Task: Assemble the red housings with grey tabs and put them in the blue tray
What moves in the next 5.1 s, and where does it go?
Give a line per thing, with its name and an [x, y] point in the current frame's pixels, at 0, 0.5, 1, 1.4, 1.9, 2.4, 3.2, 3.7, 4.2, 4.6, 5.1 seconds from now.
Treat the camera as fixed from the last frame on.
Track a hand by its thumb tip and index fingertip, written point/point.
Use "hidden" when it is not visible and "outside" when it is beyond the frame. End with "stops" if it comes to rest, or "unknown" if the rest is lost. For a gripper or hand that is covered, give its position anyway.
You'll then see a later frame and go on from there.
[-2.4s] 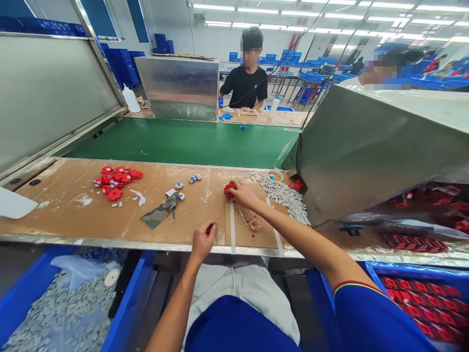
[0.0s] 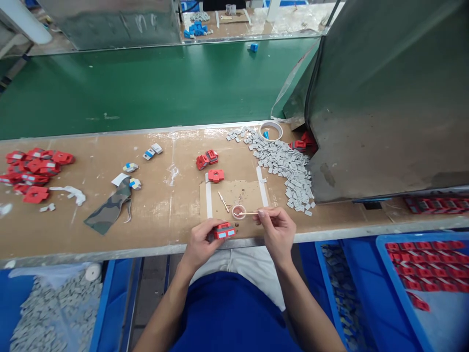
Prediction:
red housing: [224, 231] [225, 232] [225, 231] [225, 231] [224, 230] [218, 228] [222, 235] [225, 241] stops
thin glue applicator stick: [249, 213] [234, 229] [233, 229] [235, 228] [244, 213] stops
small grey tab: hidden hidden hidden hidden hidden hidden [274, 194] [249, 240] [233, 240] [232, 237] [230, 235]
left hand: [227, 234]/[226, 225] [228, 234]/[228, 226] [227, 234]/[228, 227] [227, 234]/[228, 227] [227, 234]/[226, 226] [221, 233]/[221, 218] [224, 242]/[226, 222] [226, 248]/[227, 231] [230, 248]/[231, 236] [228, 247]/[228, 234] [227, 246]/[228, 234]
right hand: [259, 211]/[260, 218] [241, 228]/[243, 236] [237, 229]/[239, 238] [237, 227]/[238, 235] [247, 216]/[246, 218] [275, 173]/[268, 170] [276, 196]/[274, 199] [251, 235]/[253, 241] [234, 236]/[236, 244] [235, 233]/[234, 240] [233, 233]/[234, 240]

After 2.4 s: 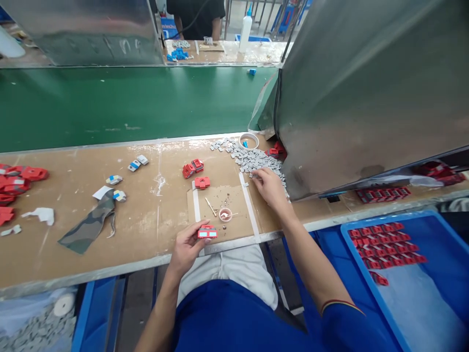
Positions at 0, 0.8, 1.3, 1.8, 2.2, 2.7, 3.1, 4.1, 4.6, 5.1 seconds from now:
red housing: [207, 233] [211, 239] [214, 245] stops
small grey tab: hidden [257, 197] [236, 240] [222, 241] [221, 239] stops
left hand: [210, 236]/[209, 222] [213, 245]/[214, 226] [216, 251]/[216, 235] [219, 250]/[220, 239] stops
right hand: [256, 177]/[250, 176] [259, 198]/[257, 201] [238, 234]/[240, 240] [222, 238]/[225, 245] [223, 235]/[223, 242] stops

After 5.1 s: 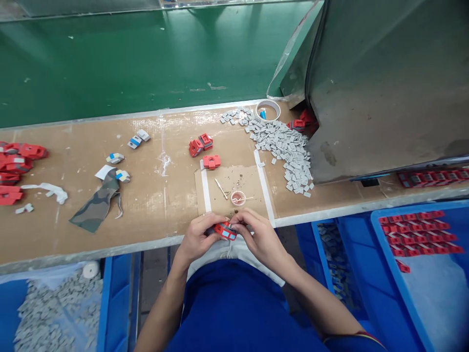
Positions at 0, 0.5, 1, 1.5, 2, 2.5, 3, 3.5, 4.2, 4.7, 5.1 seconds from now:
right hand: [235, 222]/[233, 228] [231, 222]/[230, 227] [233, 224]/[232, 230] [233, 224]/[233, 232] [233, 223]/[230, 228] [233, 226]/[231, 233] [232, 229]/[236, 241] [232, 229]/[233, 233] stops

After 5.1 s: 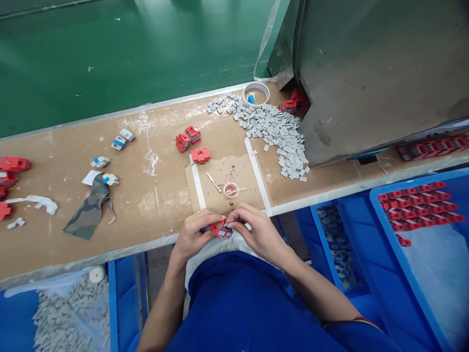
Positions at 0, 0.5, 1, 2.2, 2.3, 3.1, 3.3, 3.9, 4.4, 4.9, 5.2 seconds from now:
red housing: [222, 230] [221, 229] [220, 228] [231, 233] [231, 237] [231, 253] [229, 248] [222, 250] [225, 247] [221, 250] [223, 239]
left hand: [222, 228]/[226, 223] [220, 228]/[224, 222] [220, 228]/[224, 219] [229, 248]/[227, 227] [228, 249]/[228, 228] [225, 258]/[227, 260] [223, 256]/[224, 255] [218, 256]/[219, 257] [218, 255]/[220, 256] [219, 258]/[219, 250] [219, 250]/[219, 228]
right hand: [228, 221]/[229, 228] [227, 221]/[229, 235] [228, 223]/[225, 228] [230, 242]/[231, 219] [229, 248]/[229, 225] [228, 262]/[227, 250] [222, 260]/[220, 246] [215, 255]/[221, 251] [216, 256]/[219, 249] [215, 263]/[222, 249] [229, 248]/[227, 231]

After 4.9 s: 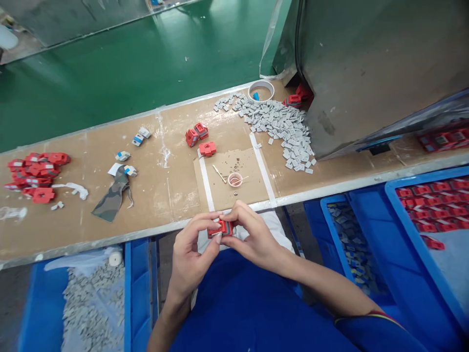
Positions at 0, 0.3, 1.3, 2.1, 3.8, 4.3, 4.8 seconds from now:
red housing: [222, 228] [224, 218] [221, 222] [216, 220] [410, 146] [429, 144] hidden
red housing: [207, 149] [207, 149] [207, 149] [207, 149] [207, 149] [208, 147] [190, 167]
left hand: [220, 235]/[220, 228] [220, 229]/[220, 208] [223, 231]/[224, 211] [218, 230]/[216, 212] unknown
right hand: [216, 237]/[223, 227] [228, 224]/[228, 212] [226, 224]/[226, 227] [225, 226]/[222, 221] [401, 150]/[417, 146] [413, 140]/[438, 137] [333, 192]/[333, 186]

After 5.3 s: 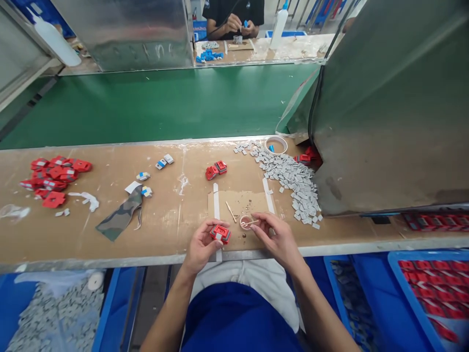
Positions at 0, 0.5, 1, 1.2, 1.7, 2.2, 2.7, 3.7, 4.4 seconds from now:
red housing: [221, 233] [219, 228] [222, 229] [227, 230] [231, 236] [232, 236] [230, 235] [229, 234] [228, 238]
small grey tab: hidden hidden hidden hidden hidden hidden hidden [275, 191] [275, 229]
left hand: [223, 242]/[222, 223] [214, 235]/[218, 216] [213, 229]/[223, 223] [228, 237]/[228, 226] [233, 241]/[234, 230] [232, 241]/[234, 231] [232, 240]/[233, 231] [230, 240]/[232, 229] [228, 243]/[232, 224]
right hand: [253, 224]/[249, 219] [258, 218]/[255, 221] [266, 217]/[266, 225] [268, 222]/[270, 230] [250, 228]/[252, 237] [247, 228]/[250, 237] [263, 221]/[264, 228] [279, 189]/[274, 194] [274, 225]/[268, 225]

